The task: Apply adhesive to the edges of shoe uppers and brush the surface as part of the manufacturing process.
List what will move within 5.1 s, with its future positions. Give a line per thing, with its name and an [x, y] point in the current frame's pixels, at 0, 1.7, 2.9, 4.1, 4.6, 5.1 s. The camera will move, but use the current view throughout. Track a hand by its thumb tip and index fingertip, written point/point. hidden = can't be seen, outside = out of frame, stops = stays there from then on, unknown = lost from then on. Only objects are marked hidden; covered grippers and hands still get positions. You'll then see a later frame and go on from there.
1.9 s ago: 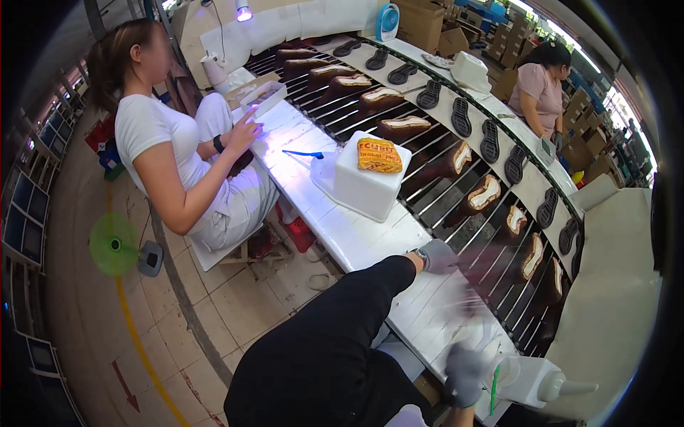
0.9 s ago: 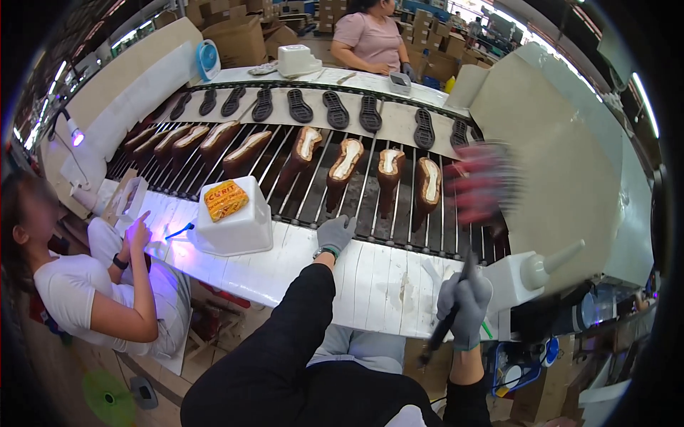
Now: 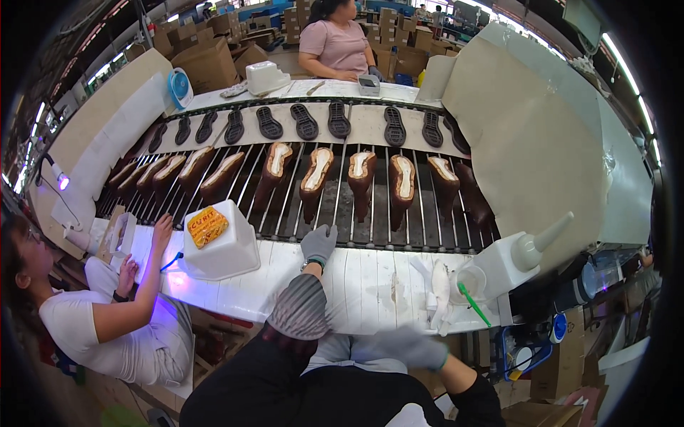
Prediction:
black massage brush with red knobs: [307, 317] [384, 206] [425, 207] [495, 199] [408, 228] [301, 306]
left hand: [335, 227]/[327, 237] [291, 231]/[296, 229] [342, 231]/[334, 238] stops
right hand: [389, 346]/[376, 336] [426, 286]/[408, 283] [422, 284]/[418, 304] [449, 281]/[434, 301] [391, 303]/[383, 308] [379, 327]/[369, 323]

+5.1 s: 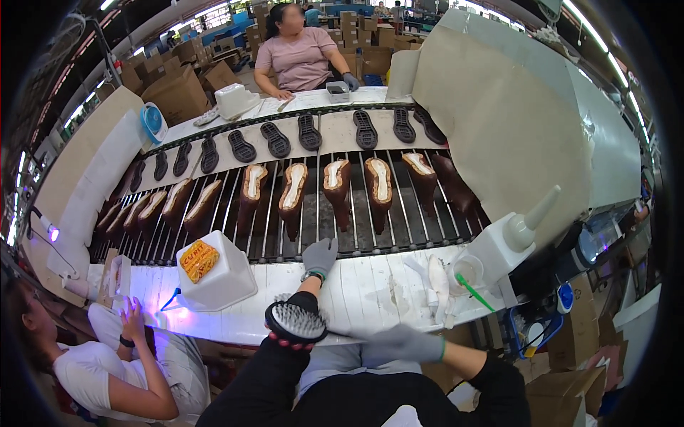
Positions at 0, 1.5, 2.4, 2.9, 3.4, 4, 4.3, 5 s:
black massage brush with red knobs: [303, 325] [328, 274] [316, 298] [430, 202] [449, 230] [325, 317] [342, 295] [309, 348]
left hand: [334, 239]/[328, 247] [338, 244]/[329, 251] [338, 244]/[333, 250] [338, 244]/[331, 247] [316, 231]/[314, 244] [324, 235]/[321, 244] [329, 238]/[324, 246] [336, 245]/[330, 251]
right hand: [384, 333]/[373, 331] [375, 321]/[370, 320] [377, 325]/[367, 303] [419, 291]/[408, 303] [408, 309]/[396, 318] [376, 352]/[360, 333] [390, 332]/[381, 312] [380, 339]/[371, 333]

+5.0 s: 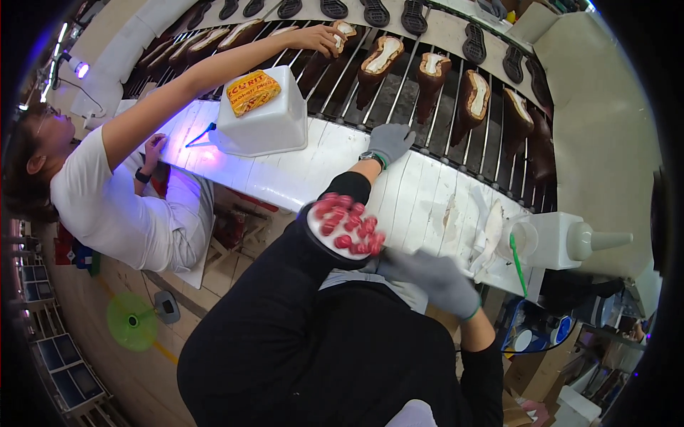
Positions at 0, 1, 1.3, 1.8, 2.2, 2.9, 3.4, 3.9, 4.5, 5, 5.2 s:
black massage brush with red knobs: [353, 234] [343, 203] [542, 122] [317, 185] [323, 159] [348, 166] [299, 260] [361, 199] [280, 299] [344, 214] [363, 163]
left hand: [414, 134]/[403, 137] [416, 137]/[408, 136] [425, 154]/[429, 150] [418, 156]/[426, 153] [422, 157]/[434, 155] [418, 135]/[412, 129] [417, 138]/[413, 135] [415, 134]/[410, 131] [414, 136]/[409, 134] [412, 135]/[406, 132] [417, 133]/[412, 131]
right hand: [435, 261]/[430, 249] [434, 243]/[431, 225] [486, 220]/[481, 211] [431, 226]/[420, 209] [451, 184]/[436, 160] [395, 220]/[379, 193] [390, 283]/[355, 266] [415, 264]/[388, 241] [402, 303]/[353, 294] [399, 267]/[373, 245] [407, 234]/[399, 212]

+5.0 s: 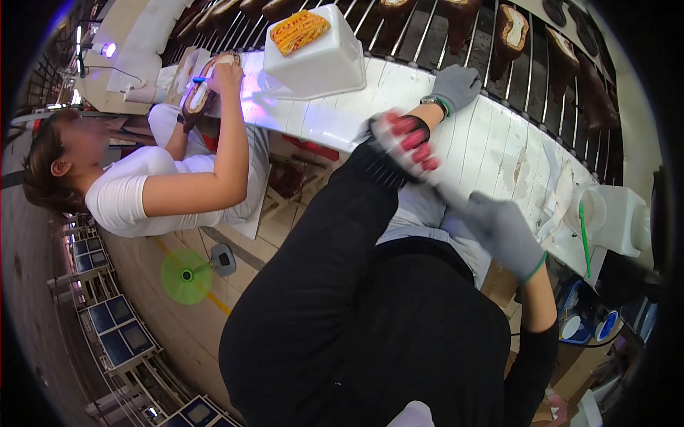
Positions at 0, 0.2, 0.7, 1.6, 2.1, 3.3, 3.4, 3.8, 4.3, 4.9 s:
black massage brush with red knobs: [408, 156] [428, 101] [358, 29] [296, 62] [533, 30] [149, 304] [199, 115] [321, 28] [340, 60] [433, 159]
left hand: [475, 81]/[469, 79] [480, 80]/[475, 78] [470, 84]/[462, 82] [457, 87]/[456, 79] [503, 167]/[494, 158] [456, 26]/[447, 28] [462, 19]/[452, 18] [474, 48]/[464, 42] [444, 41]/[446, 46] [455, 63]/[453, 62]
right hand: [467, 220]/[441, 193] [478, 182]/[469, 157] [415, 116]/[429, 109] [351, 122]/[354, 115] [534, 68]/[538, 68] [317, 338]/[310, 312] [330, 230]/[325, 196] [384, 121]/[402, 120] [388, 149]/[398, 148] [489, 215]/[480, 202]

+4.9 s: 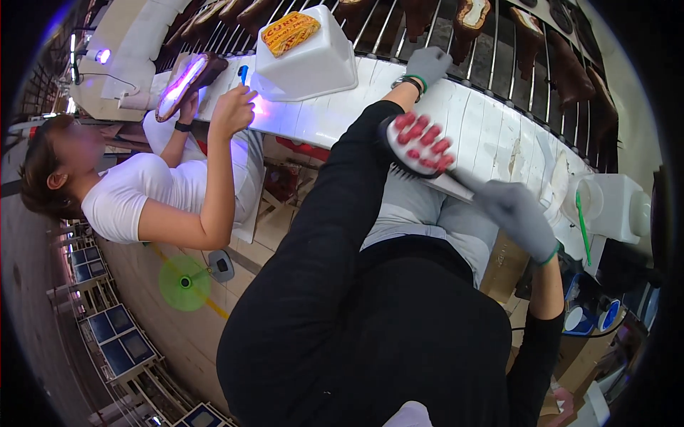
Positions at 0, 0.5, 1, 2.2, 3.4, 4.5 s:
black massage brush with red knobs: [425, 152] [353, 126] hidden [537, 77] [388, 143] [359, 140]
left hand: [447, 59]/[445, 59] [474, 85]/[483, 84] [473, 131]/[503, 117] [443, 53]/[422, 34] [412, 44]/[397, 34] [438, 64]/[430, 65]
right hand: [484, 206]/[475, 193] [490, 187]/[477, 173] [593, 138]/[578, 166] [555, 187]/[553, 170] [503, 187]/[489, 158] [472, 190]/[460, 166]

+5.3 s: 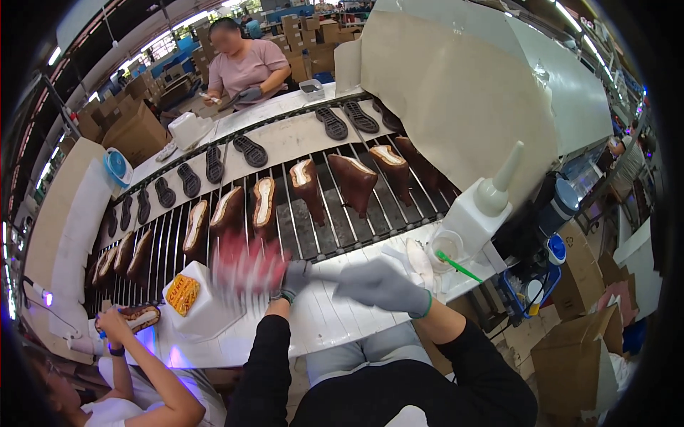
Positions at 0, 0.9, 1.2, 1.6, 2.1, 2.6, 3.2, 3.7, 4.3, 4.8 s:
black massage brush with red knobs: [267, 269] [334, 199] [335, 200] [346, 178] [269, 340] [267, 324] [305, 223] [268, 323] [365, 209] [284, 329]
left hand: [312, 267]/[306, 270] [304, 266]/[299, 271] [311, 262]/[309, 265] [310, 263]/[304, 268] [311, 260]/[305, 267] [312, 263]/[306, 269] [312, 262]/[307, 267] [301, 260]/[298, 267] stops
right hand: [341, 291]/[323, 280] [327, 305]/[329, 315] [349, 288]/[348, 295] [340, 270]/[342, 282] [332, 322]/[318, 327] [325, 306]/[317, 305] [331, 296]/[329, 303] [330, 320]/[325, 319] [338, 306]/[334, 304] [338, 331]/[324, 327]

